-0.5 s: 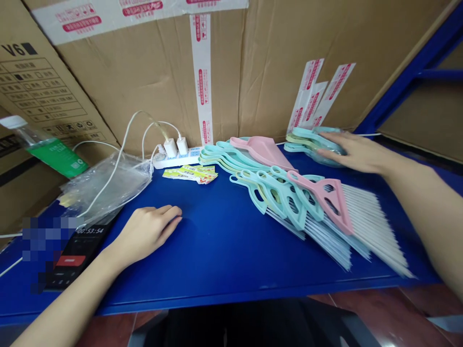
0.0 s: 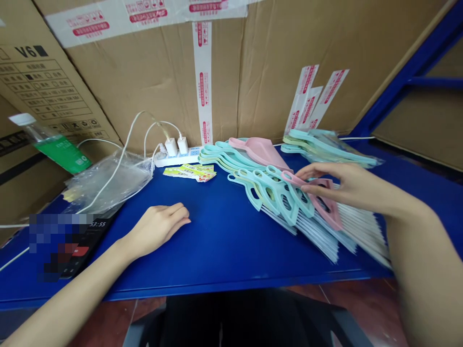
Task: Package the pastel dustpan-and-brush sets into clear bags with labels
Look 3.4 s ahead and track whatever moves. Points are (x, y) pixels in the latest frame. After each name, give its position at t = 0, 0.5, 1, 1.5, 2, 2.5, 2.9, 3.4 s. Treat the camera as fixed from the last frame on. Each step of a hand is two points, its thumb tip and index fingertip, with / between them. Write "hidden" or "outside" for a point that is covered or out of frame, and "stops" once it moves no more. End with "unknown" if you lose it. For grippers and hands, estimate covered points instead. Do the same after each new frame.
pink dustpan: (262, 151) (262, 151) (269, 152) (234, 153) (199, 215) (205, 248) stops
pink brush with white bristles: (334, 206) (329, 203) (332, 197) (326, 189) (301, 174) (233, 210) (208, 221) (207, 230)
left hand: (189, 218)/(182, 226) (237, 187)/(233, 188) (259, 156)/(260, 162) (220, 168)/(218, 173) (173, 239)/(180, 243) (170, 247)/(171, 252) (162, 209)/(163, 224) (171, 220)/(170, 228)
right hand: (293, 184)/(293, 186) (294, 182)/(290, 181) (296, 180)/(281, 178) (296, 178)/(281, 175) (266, 187)/(254, 186) (193, 228)/(184, 230) (165, 233)/(167, 230) (231, 204)/(214, 193)

